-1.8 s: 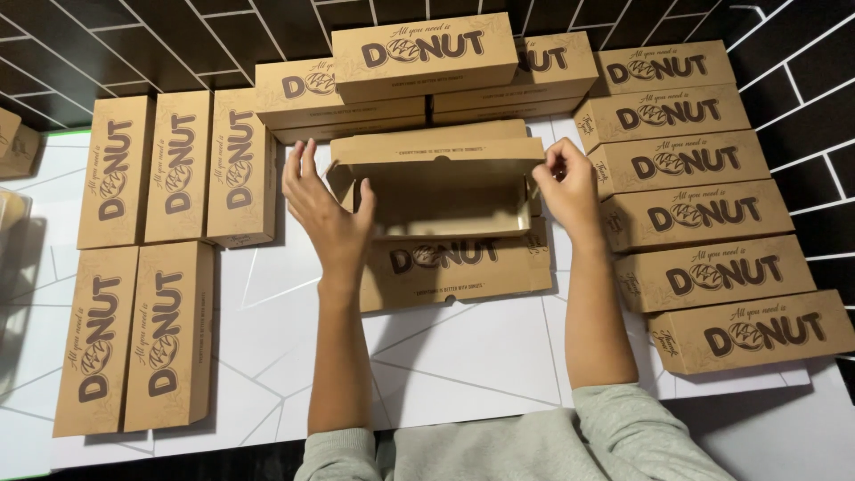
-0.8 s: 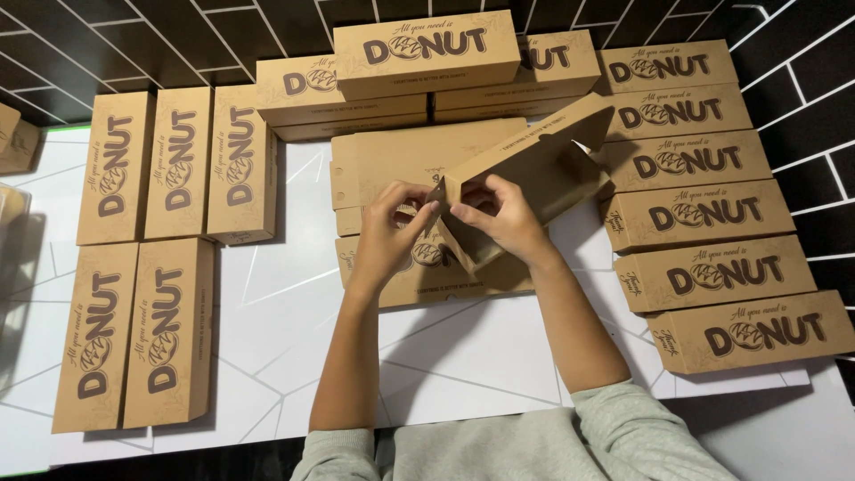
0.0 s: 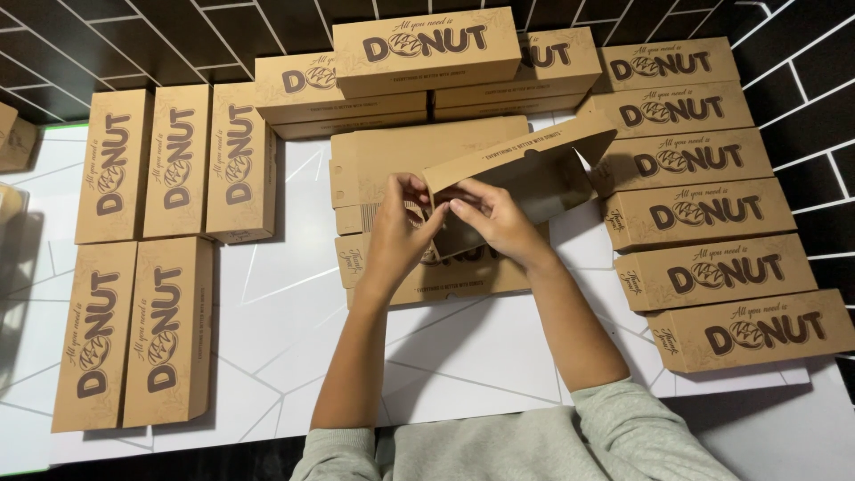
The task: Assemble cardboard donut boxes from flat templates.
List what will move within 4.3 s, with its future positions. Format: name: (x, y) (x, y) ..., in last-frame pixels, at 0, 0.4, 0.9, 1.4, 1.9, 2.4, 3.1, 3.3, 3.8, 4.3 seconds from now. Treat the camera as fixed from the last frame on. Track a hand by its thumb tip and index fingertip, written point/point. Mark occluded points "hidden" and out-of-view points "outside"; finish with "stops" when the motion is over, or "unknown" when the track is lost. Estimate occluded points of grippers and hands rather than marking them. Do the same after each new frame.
brown cardboard donut box: (510, 184) (454, 196) (463, 201) (456, 219) (452, 248) (256, 340) (228, 329) stops
left hand: (443, 210)/(422, 189) (358, 191)/(354, 167) (370, 227)/(376, 180) (390, 239)/(382, 206) (442, 285)/(426, 247) (286, 348)/(236, 340) (267, 323)/(235, 314) (353, 309)/(337, 282) (417, 305)/(417, 271) (417, 294)/(413, 270)
right hand: (450, 206)/(440, 193) (529, 197)/(546, 160) (552, 207)/(537, 158) (546, 213)/(539, 182) (532, 219)/(521, 191) (524, 219)/(516, 195) (512, 227)/(505, 210) (482, 267)/(485, 229) (471, 305)/(460, 248) (470, 299)/(466, 255)

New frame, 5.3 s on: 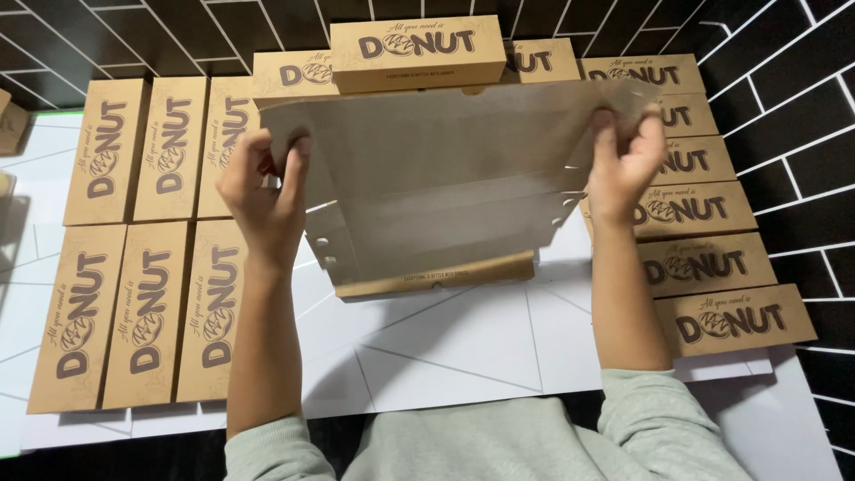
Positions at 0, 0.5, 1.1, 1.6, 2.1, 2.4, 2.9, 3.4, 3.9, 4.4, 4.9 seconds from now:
flat cardboard donut box template: (448, 184) (432, 204) (430, 199) (429, 196) (426, 197) (429, 194) (426, 194) (425, 192) (427, 193) (431, 203) (432, 206)
left hand: (298, 138)/(284, 142) (428, 311)/(426, 275) (413, 250)/(418, 229) (432, 270)/(412, 234) (427, 269)/(416, 235) (414, 264)/(394, 229) (427, 270)/(411, 233) (422, 265)/(403, 229) (425, 270)/(417, 235) (391, 289)/(387, 280) (343, 213)/(324, 203)
right hand: (601, 113)/(608, 113) (507, 131)/(518, 122) (438, 271)/(439, 239) (455, 259)/(463, 224) (441, 266)/(434, 234) (453, 261)/(454, 226) (436, 271)/(430, 238) (443, 260)/(447, 226) (441, 264)/(434, 234) (495, 271)/(496, 263) (516, 201)/(524, 195)

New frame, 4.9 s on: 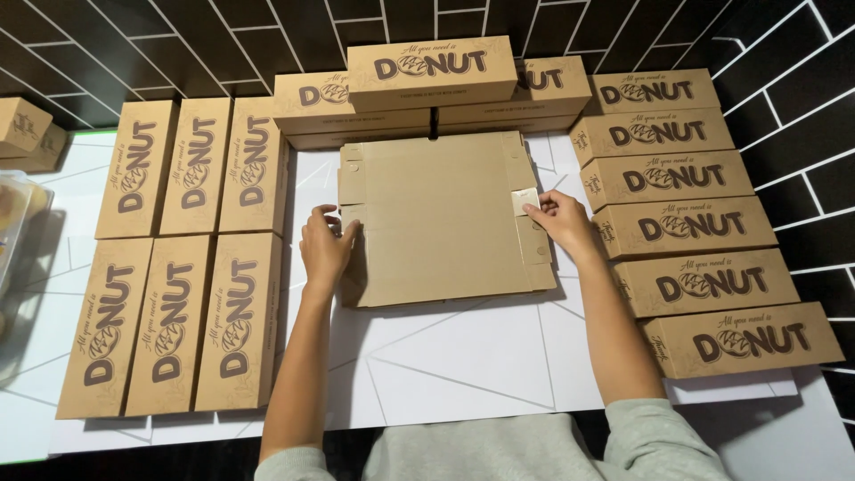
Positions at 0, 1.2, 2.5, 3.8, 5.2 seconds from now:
flat cardboard donut box template: (444, 218) (445, 237) (444, 243) (442, 240) (443, 248)
left hand: (356, 225)/(337, 215) (421, 216)/(423, 193) (437, 238)/(424, 207) (430, 283)/(430, 252) (430, 230)/(413, 200)
right hand: (527, 213)/(535, 207) (467, 204)/(453, 192) (452, 239)/(451, 208) (476, 283)/(462, 258) (454, 234)/(460, 202)

